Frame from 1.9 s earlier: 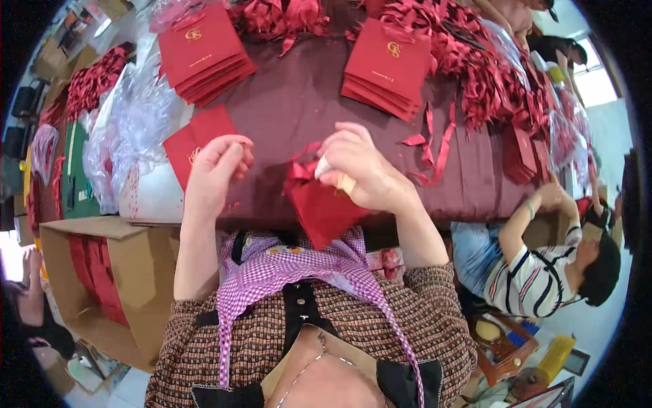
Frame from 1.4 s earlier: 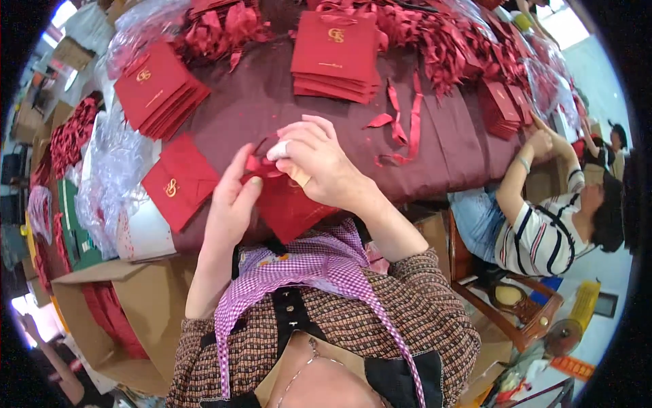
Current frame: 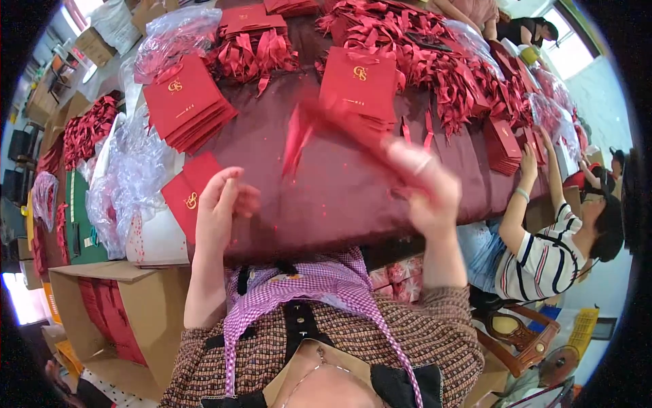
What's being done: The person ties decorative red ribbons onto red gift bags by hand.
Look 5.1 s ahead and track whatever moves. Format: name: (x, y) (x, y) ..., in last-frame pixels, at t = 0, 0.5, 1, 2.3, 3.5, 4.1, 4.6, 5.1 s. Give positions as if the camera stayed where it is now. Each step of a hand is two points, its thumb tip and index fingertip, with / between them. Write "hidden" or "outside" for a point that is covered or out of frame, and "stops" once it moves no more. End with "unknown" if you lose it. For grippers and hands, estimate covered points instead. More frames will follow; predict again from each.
red gift bag with gold logo: (346, 128) (361, 71) (362, 93) (365, 85) stops
red gift bag with gold logo: (189, 194) (189, 194) (189, 194) (209, 193) (262, 197) (263, 203) (266, 206) (265, 211)
red satin ribbon: (405, 133) (405, 133) (405, 133) (349, 170) (328, 180) (328, 189) (337, 198) (338, 199)
left hand: (233, 179)/(243, 172) (325, 73)/(330, 83) (340, 113)/(327, 93) (189, 192)/(177, 196) (238, 183)/(239, 172) (243, 190)/(241, 176) (247, 189)/(245, 176) (250, 189)/(248, 176)
right hand: (402, 173)/(391, 152) (380, 91)/(364, 68) (374, 127)/(357, 101) (361, 177)/(358, 173) (282, 184)/(282, 176) (279, 180)/(279, 172) (271, 183)/(272, 175) (268, 182)/(273, 176)

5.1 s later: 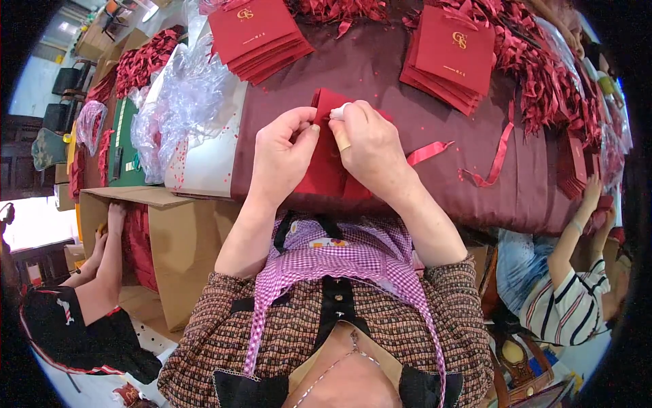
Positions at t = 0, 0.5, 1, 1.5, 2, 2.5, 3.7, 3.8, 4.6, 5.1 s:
red gift bag with gold logo: (328, 153) (338, 159) (345, 146) (348, 158) (355, 170) (347, 181) (344, 152) (343, 150) (346, 135) (348, 130)
red satin ribbon: (423, 154) (422, 155) (433, 151) (386, 167) (377, 176) (376, 157) (372, 135) (375, 132) (356, 105) (357, 105)
left hand: (314, 128)/(314, 114) (319, 127)/(322, 110) (325, 120)/(327, 105) (320, 130)/(325, 119) (331, 132)/(333, 128) (303, 107)/(309, 113) (306, 135)/(299, 138) (305, 134)/(299, 137) (308, 150)/(313, 131) (314, 151)/(319, 133)
right hand: (335, 125)/(342, 119) (336, 115)/(342, 113) (345, 123)/(350, 112) (347, 132)/(323, 99) (343, 148)/(341, 116) (360, 140)/(364, 130) (410, 156)/(417, 144) (414, 153)/(422, 143) (373, 152)/(376, 144) (342, 160)/(345, 152)

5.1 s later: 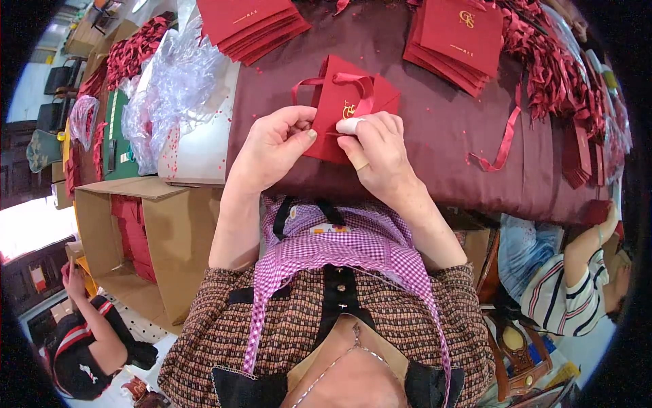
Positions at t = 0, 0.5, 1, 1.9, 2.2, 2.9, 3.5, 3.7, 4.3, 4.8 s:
red gift bag with gold logo: (348, 110) (348, 107) (352, 100) (348, 89) (346, 87) (348, 82) (380, 84) (381, 87) (378, 174) (369, 198)
red satin ribbon: (359, 84) (361, 83) (355, 81) (349, 63) (348, 64) (344, 62) (368, 76) (368, 78) (373, 169) (367, 195)
left hand: (312, 133)/(318, 113) (316, 133)/(319, 114) (316, 132)/(322, 114) (309, 118)/(308, 103) (312, 119)/(313, 105) (324, 117)/(327, 105) (333, 123)/(337, 115) (333, 128)/(335, 125) (345, 157)/(353, 146) (341, 167)/(345, 164)
right hand: (343, 143)/(346, 134) (342, 138)/(346, 130) (340, 137)/(347, 130) (347, 122)/(346, 114) (336, 120)/(341, 112) (346, 118)/(349, 108) (355, 134)/(366, 126) (356, 136)/(368, 131) (362, 161)/(362, 136) (353, 179)/(362, 176)

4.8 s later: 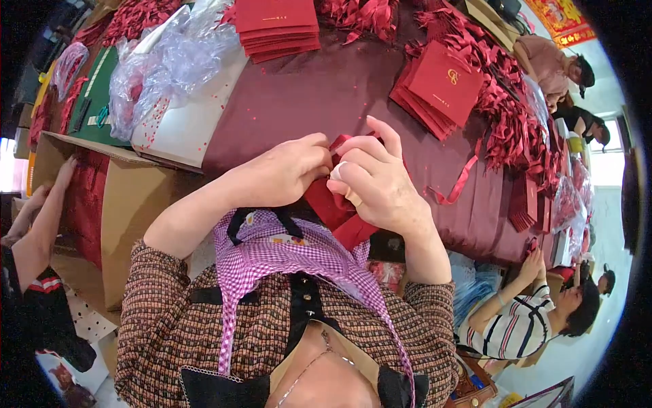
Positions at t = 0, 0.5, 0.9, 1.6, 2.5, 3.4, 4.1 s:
red gift bag with gold logo: (344, 202) (340, 220) (338, 214) (365, 156) (353, 135) (348, 135) (341, 140)
red satin ribbon: (343, 199) (342, 202) (340, 202) (391, 101) (322, 79) stops
red satin ribbon: (464, 175) (464, 175) (464, 175) (464, 175) (467, 176) (420, 159) (416, 157)
left hand: (323, 171)/(326, 170) (311, 185)/(317, 183) (318, 170)/(321, 171) (338, 102)/(351, 98) (339, 112)/(343, 106) (336, 114)/(349, 107) (335, 116)/(345, 110)
right hand: (335, 182)/(345, 179) (335, 175)/(343, 171) (342, 182)/(349, 181) (403, 119)/(398, 97) (440, 198)/(444, 195) (372, 121)/(377, 117) (359, 113)/(365, 111)

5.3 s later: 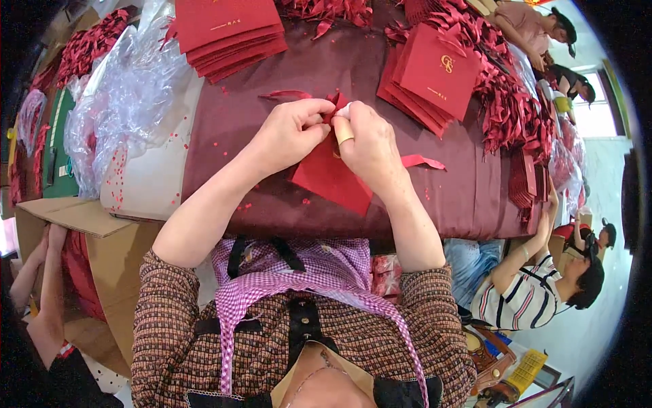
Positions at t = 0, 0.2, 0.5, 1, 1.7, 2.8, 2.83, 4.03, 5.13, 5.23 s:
red gift bag with gold logo: (333, 165) (341, 160) (340, 163) (337, 184) (327, 196) (333, 170) (334, 170) (349, 163) (358, 149) (360, 148)
red satin ribbon: (288, 95) (295, 92) (308, 91) (298, 120) (284, 165) (305, 108) (304, 106) (311, 113) (327, 113) (331, 116)
red satin ribbon: (416, 160) (422, 160) (377, 180) (354, 167) (345, 152) (378, 173) (380, 170) (387, 165) (402, 158) (410, 161)
left hand: (323, 127)/(332, 113) (327, 123)/(341, 112) (326, 121)/(333, 115) (329, 130)/(328, 128) (319, 112)/(320, 120) (295, 140)/(288, 137) (296, 138)/(288, 136) (302, 166)/(305, 151) (321, 167)/(328, 155) (319, 168)/(329, 156)
right hand: (339, 118)/(346, 118) (350, 119)/(354, 120) (348, 132)/(356, 121) (357, 132)/(352, 124) (355, 149)/(354, 141) (392, 179)/(394, 166) (395, 178)/(398, 168) (334, 188)/(341, 181) (338, 172)/(348, 171) (341, 178)/(351, 174)

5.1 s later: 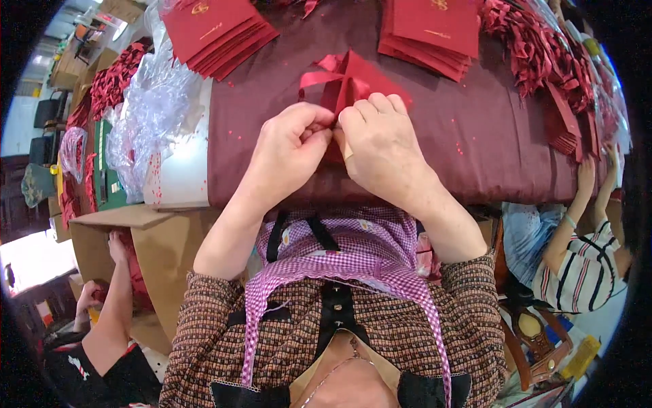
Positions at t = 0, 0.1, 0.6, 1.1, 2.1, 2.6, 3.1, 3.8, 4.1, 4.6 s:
red gift bag with gold logo: (357, 107) (357, 105) (355, 134) (352, 244) (326, 179) (377, 188) outside (412, 26) stops
red satin ribbon: (314, 79) (317, 80) (311, 102) (305, 106) (294, 115) (358, 119) hidden hidden hidden hidden
red satin ribbon: (359, 88) (361, 89) (349, 106) (344, 239) (330, 124) (392, 138) outside (417, 1) stops
stack of red gift bags: (430, 33) (430, 33) (430, 33) (430, 33) (430, 33) (430, 33) (430, 33) (409, 41) stops
left hand: (321, 132)/(327, 119) (318, 133)/(327, 120) (311, 150)/(317, 145) (304, 175)/(302, 180) (281, 144)/(299, 136) (328, 151)/(343, 140) outside (410, 4)/(397, 13) (409, 2)/(398, 12) (403, 2)/(396, 12)
right hand: (342, 134)/(352, 131) (345, 139)/(355, 134) (347, 159)/(352, 136) (349, 223)/(359, 212) (400, 153)/(409, 120) (418, 176)/(417, 165) outside (442, 25)/(454, 30) (444, 22)/(451, 27) (439, 22)/(438, 30)

